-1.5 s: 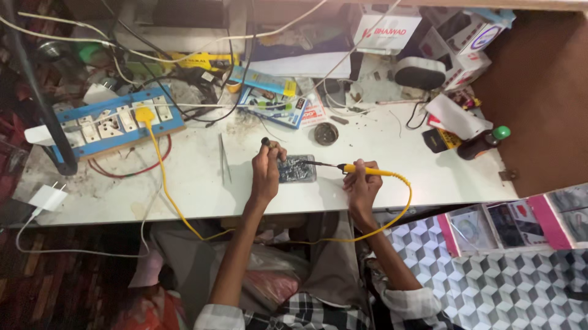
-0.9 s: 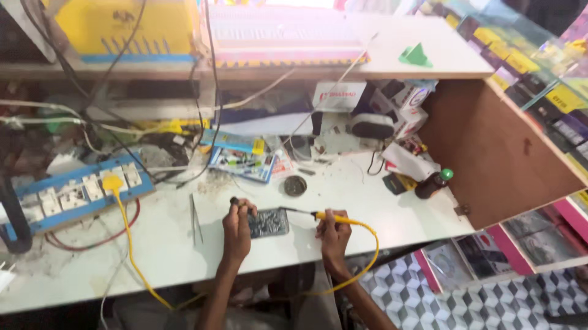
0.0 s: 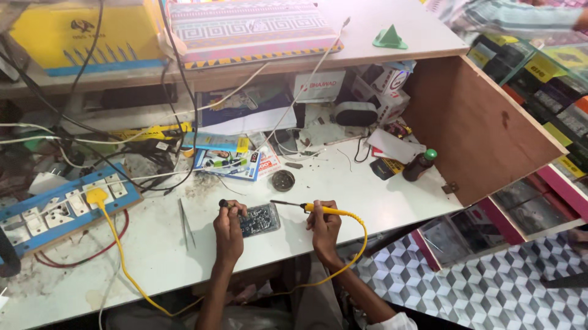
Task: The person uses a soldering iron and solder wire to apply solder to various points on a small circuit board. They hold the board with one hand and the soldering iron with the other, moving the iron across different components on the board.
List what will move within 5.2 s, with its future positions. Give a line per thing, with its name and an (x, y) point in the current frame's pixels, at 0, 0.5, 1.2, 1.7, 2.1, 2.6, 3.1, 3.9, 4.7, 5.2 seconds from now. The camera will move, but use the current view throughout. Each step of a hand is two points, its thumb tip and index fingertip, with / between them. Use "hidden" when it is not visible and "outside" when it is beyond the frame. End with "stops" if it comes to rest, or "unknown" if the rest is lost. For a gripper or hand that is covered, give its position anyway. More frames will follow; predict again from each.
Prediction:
yellow soldering iron: (315, 208) (325, 209) (341, 205) (318, 228) (329, 239) (334, 227) (357, 216) (306, 215) (302, 213) (301, 214)
green and black screwdriver: (229, 206) (201, 223) (268, 184) hidden hidden hidden (284, 184) (192, 228) (213, 217) (221, 212)
small round flux tin: (282, 181) (282, 181) (279, 186) (287, 193) (281, 200) (286, 197) (298, 192) (289, 188) stops
phone circuit board: (255, 220) (255, 220) (255, 220) (255, 220) (255, 220) (255, 220) (255, 220) (255, 220) (255, 220) (240, 224)
left hand: (234, 206)/(241, 210) (193, 210)/(205, 220) (291, 194)/(266, 181) (297, 207)/(277, 187) (292, 214)/(266, 194) (294, 218)/(276, 193) (307, 200)/(280, 182) (197, 227)/(207, 227) (222, 219)/(221, 213) (227, 223)/(219, 210)
right hand: (318, 202)/(316, 208) (327, 203)/(325, 207) (338, 201)/(339, 200) (312, 223)/(319, 223) (330, 231)/(332, 234) (330, 222)/(332, 222) (362, 210)/(363, 216) (312, 209)/(305, 212) (305, 205)/(301, 212) (305, 204)/(301, 211)

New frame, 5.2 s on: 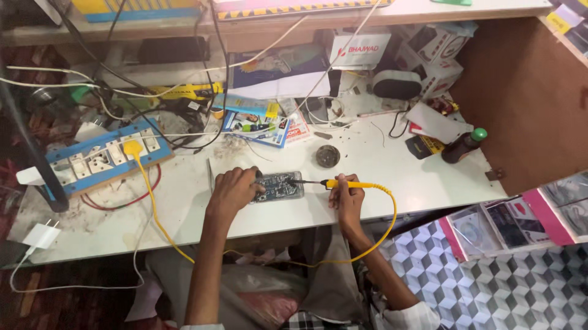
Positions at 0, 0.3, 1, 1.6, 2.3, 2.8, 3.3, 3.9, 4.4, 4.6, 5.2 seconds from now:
left hand: (262, 185)/(255, 172) (260, 174)/(253, 162) (253, 177)/(252, 168) (253, 176)/(244, 158) (257, 174)/(247, 153) (258, 173)/(253, 158) (260, 174)/(256, 157) (259, 174)/(257, 161) (259, 171)/(257, 160) (259, 171)/(257, 160) (259, 172)/(258, 164)
right hand: (342, 175)/(337, 181) (344, 176)/(338, 182) (353, 177)/(343, 183) (351, 183)/(344, 185) (347, 182)/(341, 187) (344, 183)/(341, 190) (343, 183)/(339, 188) (345, 187)/(344, 186) (348, 181)/(343, 189) stops

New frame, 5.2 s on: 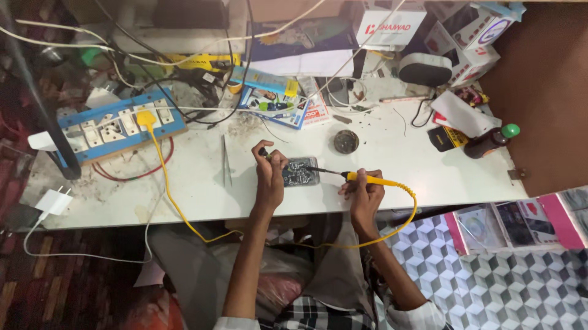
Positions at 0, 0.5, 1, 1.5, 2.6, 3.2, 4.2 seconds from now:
green and black screwdriver: (268, 156) (268, 159) (269, 161) (280, 164) (270, 161) stops
left hand: (275, 153)/(272, 145) (275, 152)/(272, 144) (277, 160)/(272, 151) (287, 170)/(286, 152) (278, 158)/(276, 148) (277, 158)/(274, 146) (277, 158)/(276, 152)

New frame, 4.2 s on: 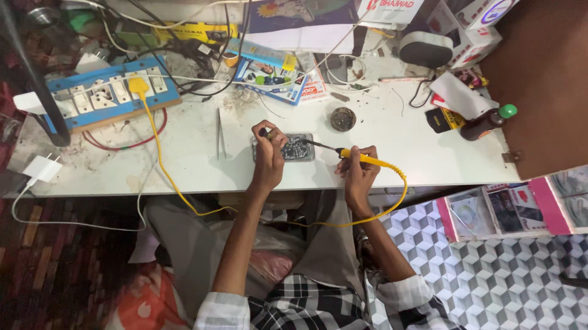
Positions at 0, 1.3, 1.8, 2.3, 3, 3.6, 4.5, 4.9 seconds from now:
yellow soldering iron: (351, 155) (383, 135) (379, 140) (356, 144) (354, 149) (352, 144) (344, 125) (344, 128)
left hand: (277, 133)/(276, 127) (279, 131)/(276, 124) (282, 131)/(278, 122) (279, 125)/(277, 112) (280, 130)/(276, 115) (281, 136)/(274, 115) (280, 134)/(277, 119) (280, 134)/(277, 119)
right hand: (357, 147)/(355, 156) (389, 128)/(387, 135) (385, 133)/(382, 142) (363, 139)/(359, 148) (359, 140)/(357, 150) (355, 134)/(355, 143) (342, 117)/(347, 129) (343, 119)/(347, 130)

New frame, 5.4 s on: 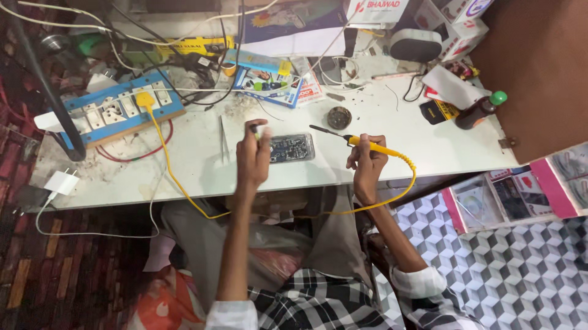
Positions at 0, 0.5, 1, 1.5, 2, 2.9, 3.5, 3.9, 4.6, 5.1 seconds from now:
yellow soldering iron: (360, 142) (354, 146) (357, 154) (354, 155) (355, 156) (354, 155) (361, 149) (356, 147) stops
green and black screwdriver: (257, 134) (282, 141) (255, 142) (262, 132) (264, 131) (265, 135) (281, 132) stops
left hand: (270, 133)/(265, 123) (291, 159)/(277, 144) (265, 142)/(255, 130) (270, 132)/(266, 122) (272, 131)/(272, 120) (272, 133)/(273, 127) (288, 131)/(290, 132) stops
right hand: (365, 136)/(362, 144) (359, 142)/(359, 148) (364, 145)/(359, 153) (358, 147)/(358, 157) (358, 148)/(359, 156) (361, 146)/(358, 153) (366, 138)/(362, 147) (362, 136)/(354, 145) (356, 138)/(349, 144) (356, 140)/(351, 146)

